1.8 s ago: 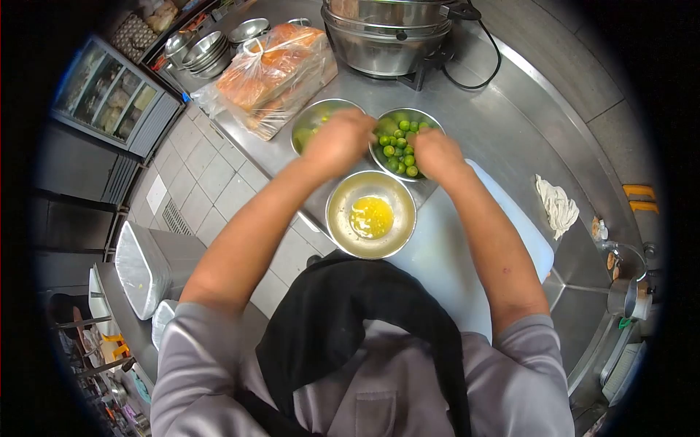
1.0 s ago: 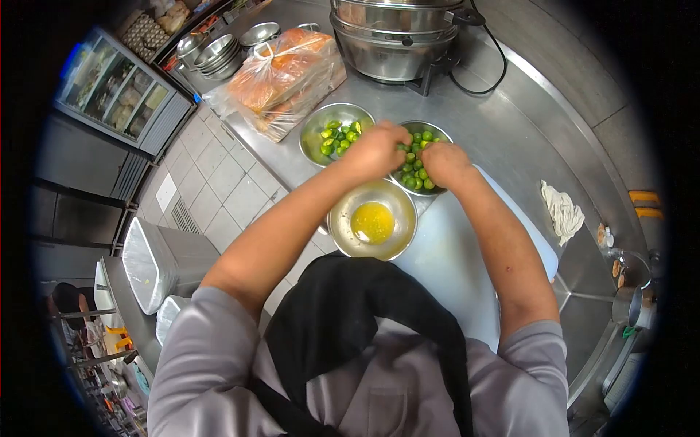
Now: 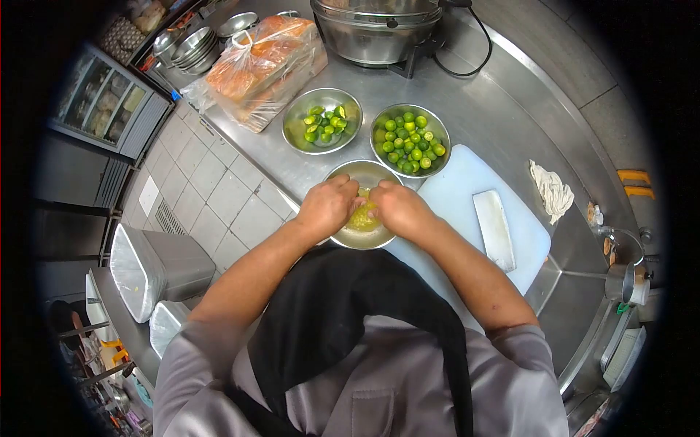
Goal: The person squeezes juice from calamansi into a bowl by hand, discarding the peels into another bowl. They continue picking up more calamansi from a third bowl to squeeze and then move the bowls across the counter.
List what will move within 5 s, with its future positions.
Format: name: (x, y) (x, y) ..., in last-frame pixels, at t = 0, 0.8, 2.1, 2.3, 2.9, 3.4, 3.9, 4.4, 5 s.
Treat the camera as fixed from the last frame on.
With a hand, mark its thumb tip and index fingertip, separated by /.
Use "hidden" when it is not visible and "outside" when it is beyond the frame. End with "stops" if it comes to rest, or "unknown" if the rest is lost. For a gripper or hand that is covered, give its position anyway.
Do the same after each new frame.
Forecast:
left hand: (359, 202)/(351, 197) (367, 209)/(356, 203) (359, 201)/(348, 200) (355, 196)/(354, 189) (357, 204)/(347, 202) (339, 177)/(340, 168) (399, 131)/(402, 126) (396, 132)/(402, 121) (357, 201)/(349, 193)
right hand: (374, 209)/(376, 204) (378, 200)/(381, 196) (367, 208)/(374, 204) (375, 205)/(373, 197) (367, 210)/(379, 206) (355, 189)/(360, 175) (423, 125)/(423, 123) (425, 129)/(422, 122) (373, 214)/(371, 206)

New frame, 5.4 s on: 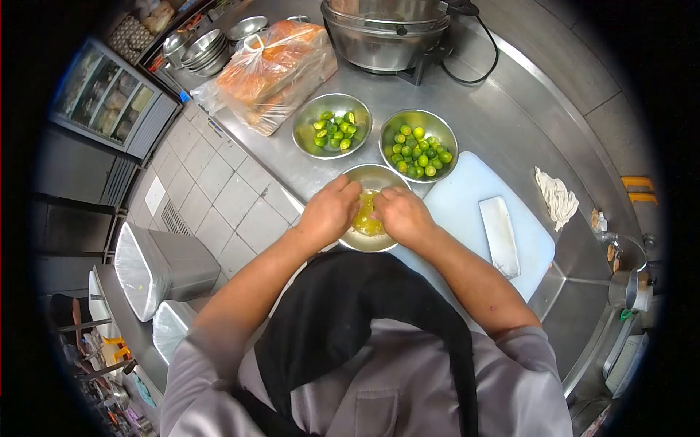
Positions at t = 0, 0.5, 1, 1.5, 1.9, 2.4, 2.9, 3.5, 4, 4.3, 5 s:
small green calamansi: hidden hidden hidden hidden hidden hidden hidden hidden hidden (392, 197) (371, 197)
left hand: (359, 204)/(357, 197) (364, 210)/(357, 205) (361, 207)/(363, 194) (366, 209)/(352, 208) (357, 205)/(360, 191) (365, 215)/(350, 214) (364, 207)/(356, 202) (407, 131)/(409, 129) (408, 136)/(412, 129) (356, 200)/(360, 185) (365, 206)/(357, 202)
right hand: (374, 215)/(380, 209) (380, 201)/(381, 191) (373, 219)/(386, 214) (378, 208)/(386, 208) (386, 216)/(383, 202) (375, 217)/(383, 213) (372, 207)/(382, 204) (421, 133)/(421, 126) (428, 128)/(426, 121) (392, 201)/(392, 184) (375, 207)/(382, 207)

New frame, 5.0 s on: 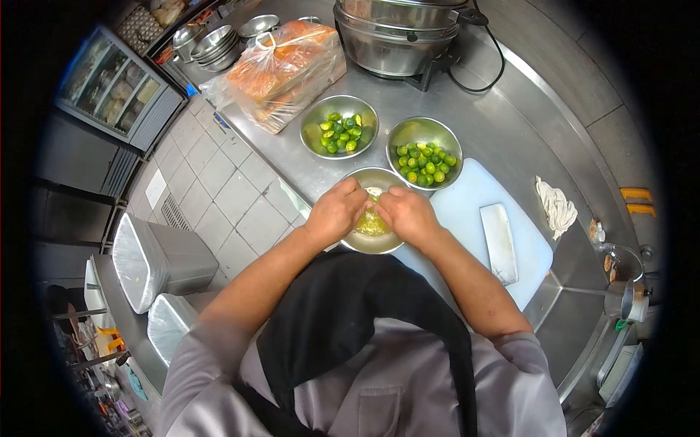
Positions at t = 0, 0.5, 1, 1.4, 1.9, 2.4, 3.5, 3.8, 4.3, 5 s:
small green calamansi: (364, 202) (367, 209) (365, 208) (363, 207) (364, 163) (364, 119) hidden hidden hidden hidden
small green calamansi: (375, 199) (381, 204) (386, 209) (391, 214) hidden hidden hidden hidden hidden hidden
small green calamansi: hidden hidden hidden hidden hidden hidden (374, 184) (371, 187) (366, 190) (358, 196)
small green calamansi: hidden hidden hidden hidden hidden hidden (412, 197) (381, 212) (386, 210) (392, 207)
left hand: (370, 206)/(362, 202) (368, 217)/(367, 206) (372, 208)/(368, 205) (362, 214)/(367, 200) (370, 208)/(365, 206) (370, 126)/(371, 114) (374, 193)/(383, 174) (366, 215)/(365, 206) (373, 211)/(364, 208) (361, 198)/(365, 193)
right hand: (379, 208)/(386, 209) (386, 222)/(390, 217) (389, 214)/(390, 209) (391, 222)/(391, 212) (382, 213)/(393, 213) (412, 133)/(413, 120) (411, 201)/(408, 188) (378, 221)/(387, 215) (378, 220)/(385, 216) (388, 215)/(391, 206)

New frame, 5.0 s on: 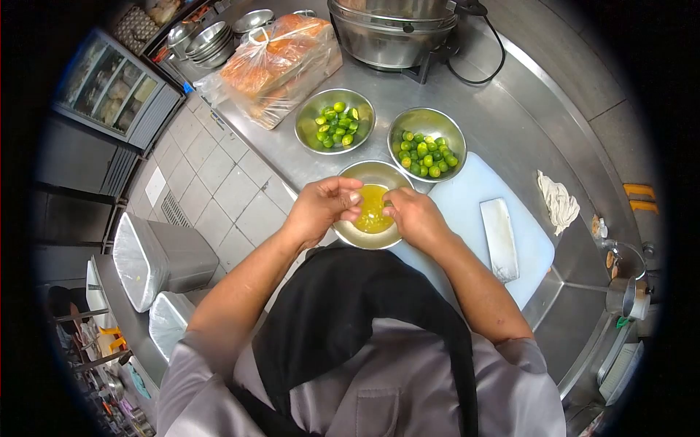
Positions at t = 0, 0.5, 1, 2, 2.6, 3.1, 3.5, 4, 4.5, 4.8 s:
small green calamansi: hidden hidden hidden hidden hidden hidden (458, 161) (407, 198) (378, 202) (379, 203)
small green calamansi: hidden hidden hidden hidden hidden hidden hidden (383, 164) (358, 196) hidden
left hand: (356, 195)/(360, 189) (356, 199)/(356, 188) (373, 203)/(364, 200) (370, 212)/(354, 210) (357, 171)/(351, 163) (408, 135)/(415, 128) (411, 141)/(409, 140) (377, 176)/(386, 157) (358, 206)/(359, 193) (368, 210)/(365, 201)
right hand: (384, 211)/(388, 202) (374, 207)/(386, 201) (384, 208)/(385, 203) (374, 218)/(388, 214) (369, 175)/(379, 169) (423, 148)/(423, 146) (462, 161)/(455, 150) (407, 205)/(403, 190) (376, 210)/(386, 205) (380, 206)/(389, 202)

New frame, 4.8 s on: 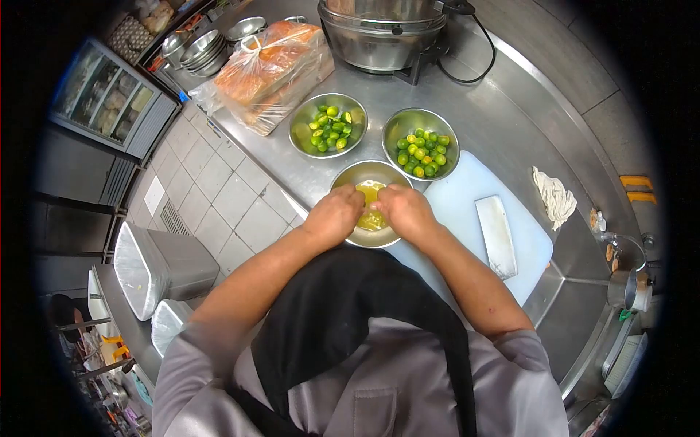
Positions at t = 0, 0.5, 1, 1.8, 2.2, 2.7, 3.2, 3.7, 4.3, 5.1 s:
left hand: (362, 212)/(359, 203) (366, 202)/(367, 192) (365, 208)/(354, 204) (356, 201)/(358, 186) (362, 213)/(351, 211) (358, 202)/(356, 201) (355, 207)/(359, 200) (364, 208)/(355, 207) (362, 139)/(363, 122) (399, 146)/(405, 138)
right hand: (375, 207)/(383, 203) (385, 208)/(379, 194) (377, 215)/(387, 211) (381, 210)/(379, 199) (370, 218)/(382, 213) (382, 209)/(384, 204) (382, 215)/(380, 204) (370, 214)/(384, 213) (421, 142)/(418, 139) (402, 198)/(395, 187)

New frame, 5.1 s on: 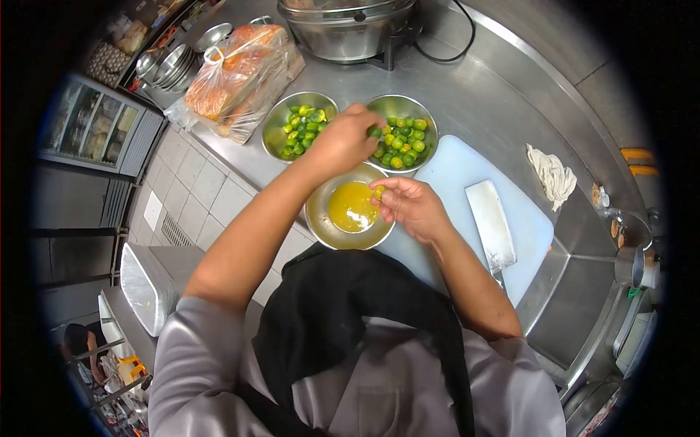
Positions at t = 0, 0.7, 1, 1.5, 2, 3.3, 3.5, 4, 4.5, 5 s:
small green calamansi: (375, 132) hidden hidden hidden (331, 209) hidden hidden hidden hidden hidden
small green calamansi: hidden hidden hidden hidden hidden hidden (427, 125) (383, 191) (361, 216) hidden
small green calamansi: hidden hidden hidden hidden hidden hidden hidden (339, 170) (327, 201) hidden
left hand: (372, 142)/(378, 132) (343, 208)/(337, 202) (336, 209)/(341, 195) (338, 217)/(335, 209) (335, 216)/(336, 205) (379, 139)/(383, 126) (393, 144)/(399, 136) (345, 177)/(336, 166) (328, 209)/(329, 195) (343, 205)/(335, 197)
right hand: (380, 197)/(372, 185) (355, 208)/(365, 203) (366, 207)/(363, 198) (360, 221)/(358, 212) (366, 207)/(363, 198) (406, 134)/(403, 127) (422, 137)/(420, 122) (380, 195)/(371, 182) (361, 227)/(354, 213) (353, 216)/(359, 211)

